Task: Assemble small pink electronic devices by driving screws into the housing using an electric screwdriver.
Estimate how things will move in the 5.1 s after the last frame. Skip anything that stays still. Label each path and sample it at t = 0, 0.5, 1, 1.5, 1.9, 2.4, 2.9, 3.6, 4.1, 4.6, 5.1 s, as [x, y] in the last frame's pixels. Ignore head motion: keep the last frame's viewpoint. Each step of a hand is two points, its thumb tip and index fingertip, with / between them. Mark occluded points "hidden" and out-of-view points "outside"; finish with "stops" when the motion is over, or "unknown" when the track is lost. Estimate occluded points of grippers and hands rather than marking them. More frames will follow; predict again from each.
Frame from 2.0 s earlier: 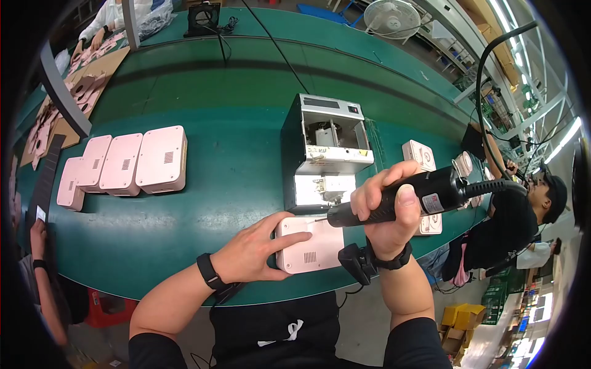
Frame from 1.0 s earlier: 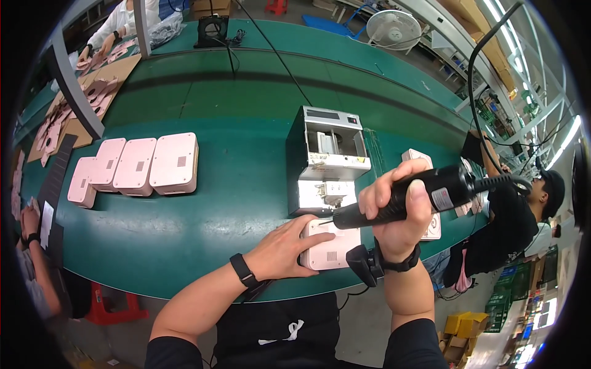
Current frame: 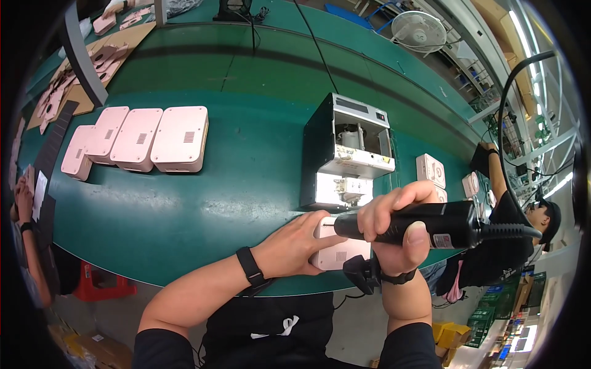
black electric screwdriver: [416, 225] [439, 195] [450, 255] [444, 253] [439, 257] [438, 260] [451, 195] [434, 274] [420, 280] [447, 214] [426, 278]
pink electronic device: [341, 243] [330, 239] stops
left hand: [318, 269]/[345, 239] [306, 265]/[335, 232] [301, 264]/[331, 230] unknown
right hand: [418, 232]/[401, 200] [455, 177]/[438, 164] [476, 252]/[454, 234] [455, 244]/[438, 230] [456, 258]/[437, 240] [449, 263]/[431, 241] [468, 177]/[445, 164] [459, 282]/[434, 251] [433, 295]/[416, 260] [476, 209]/[453, 184] [461, 297]/[433, 253]

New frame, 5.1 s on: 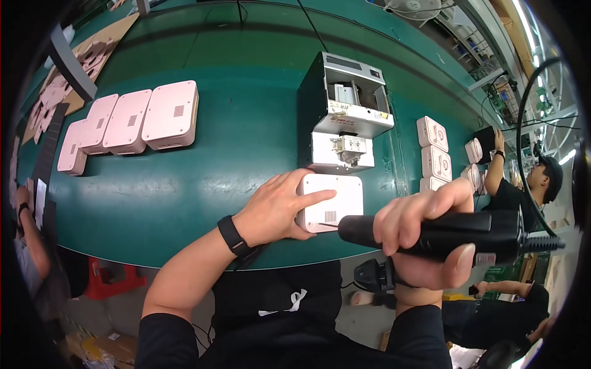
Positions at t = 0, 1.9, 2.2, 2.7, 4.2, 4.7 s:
black electric screwdriver: [436, 234] [430, 307] [422, 306] [400, 290] [453, 148] [444, 164]
pink electronic device: [331, 203] [354, 205] [388, 187] [411, 175] hidden hidden
pink electronic device: [171, 114] [171, 114] [171, 114] [171, 114] [312, 213] [312, 212]
left hand: [308, 233]/[334, 194] [342, 237]/[366, 215] [385, 209]/[403, 195] [400, 212]/[407, 194] [289, 246]/[308, 196] [285, 242]/[310, 194]
right hand: [477, 255]/[440, 207] [409, 324]/[419, 295] [403, 317]/[411, 291] [422, 313]/[421, 281] [445, 124]/[440, 119] [431, 144]/[426, 138]

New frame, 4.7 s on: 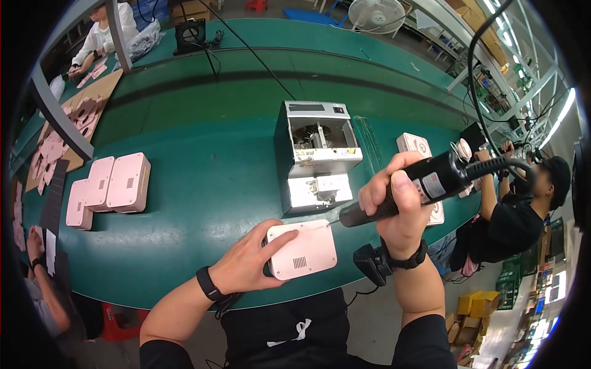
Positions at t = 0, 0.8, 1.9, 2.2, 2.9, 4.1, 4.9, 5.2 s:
black electric screwdriver: [411, 189] [400, 206] [406, 189] [394, 186] [401, 189] [358, 207] [411, 186] [400, 167]
pink electronic device: [302, 249] [301, 250] [316, 242] [317, 243] [317, 243] [317, 245] [306, 239] [308, 240]
left hand: [282, 279]/[297, 234] [283, 280]/[297, 236] [298, 270]/[315, 226] [299, 271]/[317, 226] [298, 270]/[316, 227] [299, 273]/[313, 233] [292, 269]/[305, 225] [294, 271]/[307, 226]
right hand: [394, 173]/[390, 166] [380, 200]/[379, 188] [392, 176]/[386, 166] [378, 177]/[372, 168] [392, 173]/[383, 165] [337, 212]/[336, 184] [412, 173]/[400, 159] [398, 152]/[390, 146]

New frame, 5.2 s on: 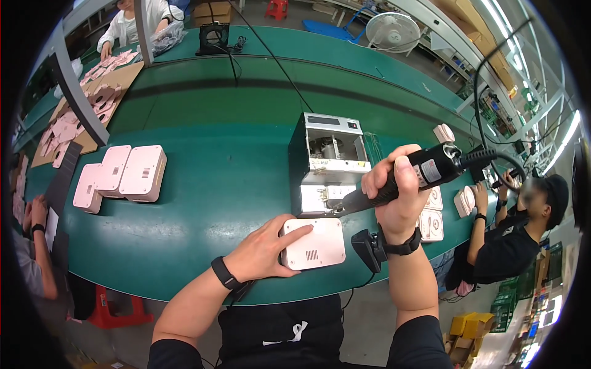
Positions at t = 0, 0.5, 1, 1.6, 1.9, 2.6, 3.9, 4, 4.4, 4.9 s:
black electric screwdriver: [404, 179] [421, 247] [411, 249] [418, 204] [401, 196] [387, 267] [393, 228] [386, 255] [352, 278] [338, 278]
right hand: [404, 165]/[396, 160] [432, 243]/[419, 227] [410, 248]/[403, 230] [426, 196]/[412, 180] [404, 178]/[392, 169] [389, 278]/[384, 247] [409, 215]/[390, 203] [406, 253]/[386, 228] [349, 302]/[353, 249] [348, 329]/[345, 265]

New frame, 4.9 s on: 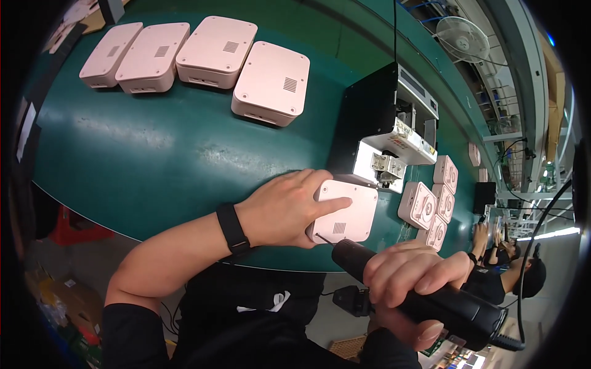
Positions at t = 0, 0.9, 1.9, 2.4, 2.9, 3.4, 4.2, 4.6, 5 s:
black electric screwdriver: [420, 293] [454, 334] [390, 344] [393, 337] [418, 328] [420, 249] [481, 239] [487, 196] [474, 216]
pink electronic device: [344, 212] [355, 220] [396, 255] [426, 234] [446, 221] [446, 221] hidden hidden hidden
pink electronic device: [271, 83] [271, 83] [271, 83] [271, 83] [271, 83] [274, 83] [331, 227] [330, 220] [329, 214]
left hand: [315, 236]/[350, 203] [313, 244]/[346, 208] [352, 267]/[381, 249] [391, 237]/[413, 229] [410, 227]/[431, 213] [285, 131]/[302, 89] [294, 253]/[340, 220] [290, 246]/[329, 198] [290, 241]/[327, 192]
right hand: [415, 354]/[434, 280] [429, 366]/[444, 317] [369, 347]/[385, 328] [369, 342]/[384, 323] [408, 341]/[418, 311] [412, 236]/[422, 229] [489, 226]/[485, 211] [497, 174]/[486, 166] [487, 202]/[473, 186]

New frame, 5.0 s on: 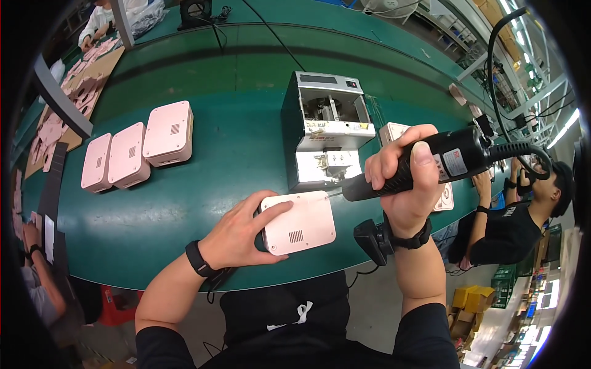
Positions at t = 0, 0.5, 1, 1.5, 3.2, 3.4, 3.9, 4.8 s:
black electric screwdriver: [417, 167] [403, 172] [422, 171] [405, 173] [420, 173] [408, 175] [395, 175] [422, 156]
pink electronic device: [298, 222] [297, 222] [297, 223] [301, 223] [333, 220] [334, 220] [333, 220] [322, 222]
left hand: [281, 256]/[290, 205] [282, 256]/[292, 205] [282, 255]/[293, 206] [287, 255]/[297, 205] [321, 250]/[336, 206] [318, 247]/[335, 207] [317, 249]/[335, 210] [304, 250]/[320, 207]
right hand: [421, 146]/[404, 137] [396, 160]/[385, 150] [417, 152]/[404, 142] [407, 154]/[390, 139] [421, 153]/[406, 140] [400, 166]/[386, 148] [377, 174]/[368, 154] [424, 133]/[411, 125]

